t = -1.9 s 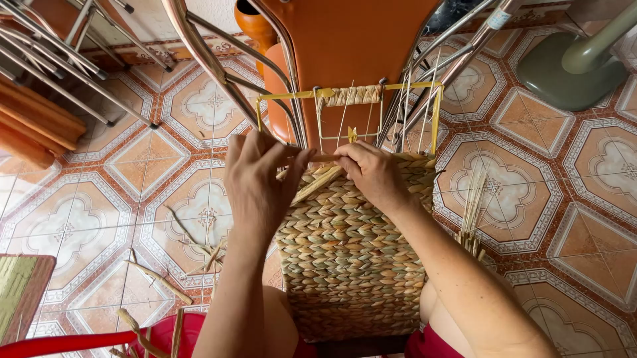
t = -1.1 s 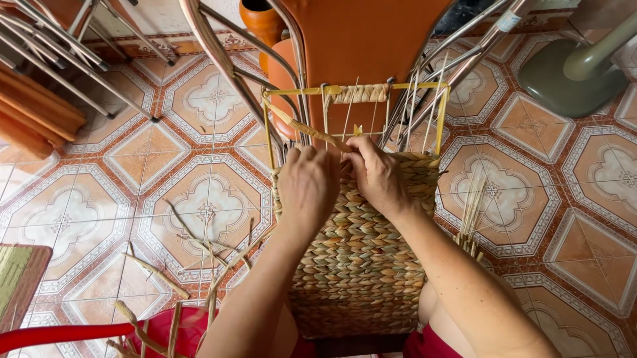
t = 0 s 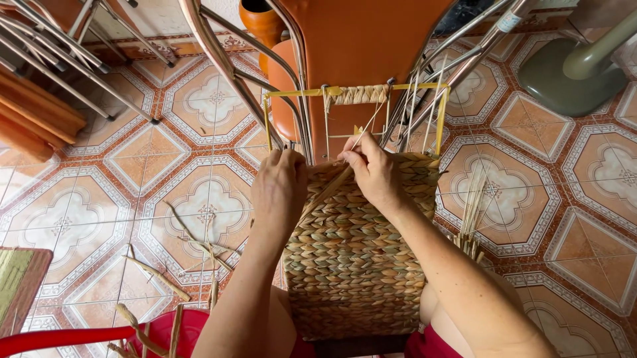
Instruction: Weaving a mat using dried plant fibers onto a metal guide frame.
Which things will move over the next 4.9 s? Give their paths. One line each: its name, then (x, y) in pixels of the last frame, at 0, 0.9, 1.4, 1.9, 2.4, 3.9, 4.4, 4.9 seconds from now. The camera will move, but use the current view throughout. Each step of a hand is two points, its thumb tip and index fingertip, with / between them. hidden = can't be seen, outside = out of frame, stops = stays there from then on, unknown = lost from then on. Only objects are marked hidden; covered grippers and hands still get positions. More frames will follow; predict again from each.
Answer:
greenish dried fiber strand: (221, 235) (233, 147) (246, 222) (229, 196) (201, 212) (220, 227) (224, 136) (314, 246)
short tan fiber strand: (323, 196) hidden hidden (320, 182) (304, 157) (260, 175) (271, 176) (282, 178)
left hand: (308, 166)/(302, 160) (321, 158)/(320, 158) (329, 166)/(330, 147) (312, 184)/(299, 166) (296, 157)/(286, 153) (291, 173)/(293, 163) (301, 158)/(294, 161) (307, 177)/(305, 174)
right hand: (348, 151)/(348, 149) (337, 153)/(338, 153) (333, 153)/(330, 158) (330, 154)/(335, 150) (316, 160)/(319, 161) (329, 144)/(327, 148) (312, 148)/(313, 149) (305, 151)/(302, 151)

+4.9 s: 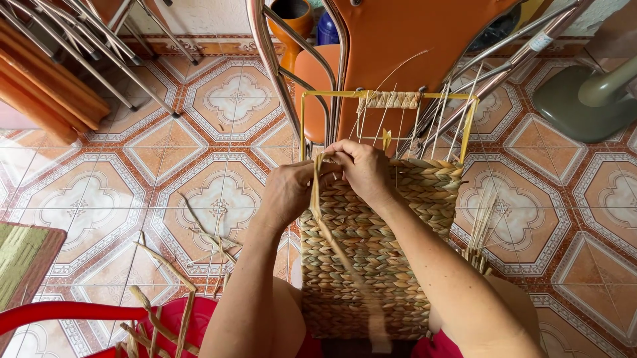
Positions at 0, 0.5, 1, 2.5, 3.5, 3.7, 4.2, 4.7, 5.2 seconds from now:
woven mat on yellow metal frame: (376, 229) (374, 228) (374, 226) (377, 229) (362, 222) (366, 221) (365, 224) (364, 227) (371, 233)
greenish dried fiber strand: (333, 244) (239, 176) (248, 174) (305, 169) hidden hidden hidden (285, 187) (273, 201)
short tan fiber strand: (307, 176) (318, 178) (314, 170) (275, 163) (269, 143) (275, 141) (260, 145) (252, 160) (280, 174)
left hand: (333, 176)/(331, 174) (286, 167)/(280, 179) (304, 171)/(296, 168) (297, 162)/(292, 165) (306, 163)/(306, 157) (308, 159)/(302, 159) (292, 163)/(298, 165) (284, 164)/(282, 162) (203, 201)/(194, 193)
right hand: (332, 152)/(328, 152) (330, 154)/(332, 154) (332, 157)/(328, 155) (319, 156)/(317, 154) (365, 182)/(362, 180) (372, 214)/(370, 210) (364, 197)/(361, 185) (350, 181)/(348, 160) (310, 162)/(309, 163)

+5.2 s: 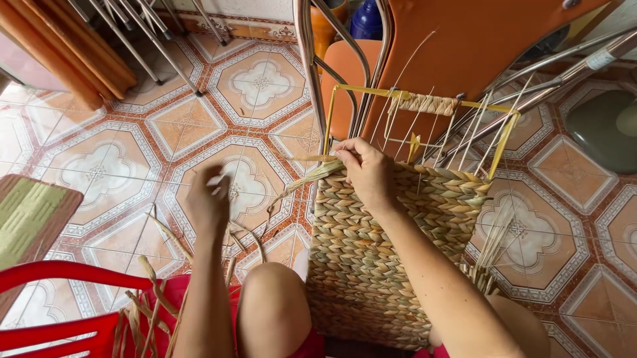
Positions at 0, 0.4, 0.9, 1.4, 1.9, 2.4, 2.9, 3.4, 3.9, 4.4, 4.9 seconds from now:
woven mat on yellow metal frame: (390, 229) (390, 220) (390, 221) (392, 221) (391, 222) (392, 220) (392, 212) stops
greenish dried fiber strand: (297, 184) (295, 176) (298, 176) (299, 176) (301, 176) (334, 157) (341, 152) (336, 157) (247, 192) (292, 129) (331, 89)
long pale dried fiber stalk: hidden (222, 298) (180, 292) (190, 295) (185, 267) (240, 192) (239, 166) (252, 156) (253, 163) (236, 170) (248, 210)
left hand: (228, 176)/(220, 167) (201, 316)/(173, 314) (166, 309)/(162, 306) (174, 297)/(154, 284) (184, 271)/(188, 276) (332, 151)/(330, 145) (337, 151)/(339, 137) (337, 147)/(335, 139) (334, 149)/(330, 145) (315, 134)/(304, 140) (330, 129)/(334, 120)
right hand: (338, 151)/(337, 151) (337, 144)/(336, 143) (340, 143)/(338, 144) (341, 143)/(338, 144) (341, 143)/(343, 141) (350, 150)/(354, 151) (352, 160)/(357, 157) (343, 134)/(347, 133) (344, 133)/(346, 134) (328, 143)/(333, 144) (341, 126)/(345, 126)

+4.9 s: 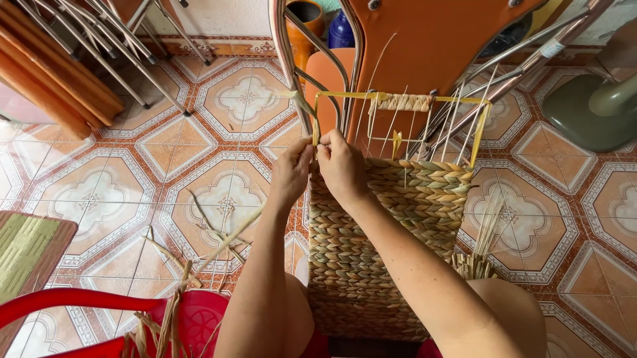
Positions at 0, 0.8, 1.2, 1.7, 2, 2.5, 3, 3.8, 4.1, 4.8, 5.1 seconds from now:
greenish dried fiber strand: (307, 107) (286, 160) (238, 165) (214, 161) (238, 158) (262, 189) (261, 189) (256, 160) (255, 161) stops
long pale dried fiber stalk: (237, 234) (292, 197) (281, 217) (268, 207) (175, 164) (285, 138) (294, 127) (307, 124) (327, 129) (441, 243) (399, 263)
left hand: (310, 146)/(313, 136) (263, 150)/(272, 147) (200, 153)/(221, 149) (320, 182)/(307, 177) (301, 163)/(304, 157) (303, 154)/(306, 153) (320, 156)/(323, 158) (313, 151)/(320, 152) (313, 153)/(317, 153) (312, 153)/(316, 160) (307, 156)/(318, 160)
right hand: (321, 142)/(324, 141) (328, 144)/(323, 139) (300, 161)/(292, 154) (300, 155)/(298, 150) (298, 152)/(300, 147) (307, 153)/(301, 154) (326, 144)/(333, 126) (341, 156)/(335, 152) (341, 161)/(336, 150) (428, 241)/(418, 241) (414, 272)/(393, 259)

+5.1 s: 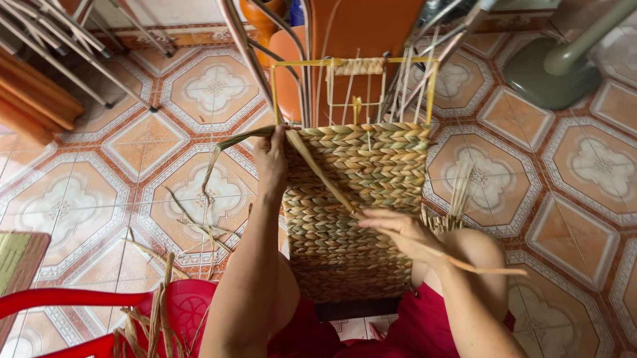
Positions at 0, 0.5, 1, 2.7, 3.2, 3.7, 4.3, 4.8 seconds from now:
woven mat on yellow metal frame: (353, 191) (362, 205) (366, 225) (372, 201) (370, 196) (368, 166) (363, 148) (375, 128)
greenish dried fiber strand: (227, 143) (224, 169) (227, 224) (215, 210) (207, 193) (228, 139) (227, 121) (215, 95)
long pale dried fiber stalk: (373, 219) (400, 253) (416, 287) (288, 218) (332, 227) (371, 204) (356, 194) (370, 180)
thin white stick: hidden hidden hidden hidden (515, 217) (582, 186) (572, 161) (493, 2)
left hand: (278, 129)/(289, 133) (281, 142)/(295, 140) (280, 192)/(293, 188) (246, 191)/(260, 183) (259, 160)/(277, 162) (287, 110)/(300, 108) (285, 96)/(296, 96) (282, 63)/(295, 62)
right hand: (388, 225)/(368, 217) (442, 203)/(427, 197) (439, 234)/(445, 217) unknown

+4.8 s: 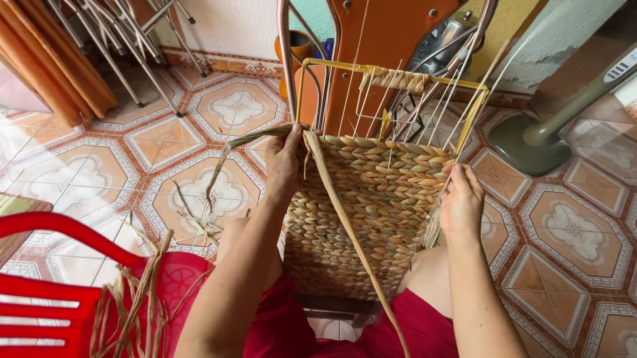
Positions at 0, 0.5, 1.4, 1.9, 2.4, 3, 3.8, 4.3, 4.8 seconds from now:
greenish dried fiber strand: (237, 142) (251, 149) (274, 157) (291, 181) (275, 154) (269, 153) (276, 157) (278, 158) (282, 163)
long pale dried fiber stalk: (353, 239) (354, 229) (356, 224) (461, 138) (351, 218) (426, 198) (398, 131) (393, 131) (401, 139)
thin white stick: (476, 114) (451, 169) hidden hidden hidden (302, 105) (375, 80) (299, 76) (261, 57)
left hand: (297, 127)/(308, 128) (300, 136)/(310, 136) (315, 148)/(313, 133) (333, 132)/(325, 132) (317, 136)/(317, 128) (319, 142)/(314, 133) (322, 132)/(317, 132) stops

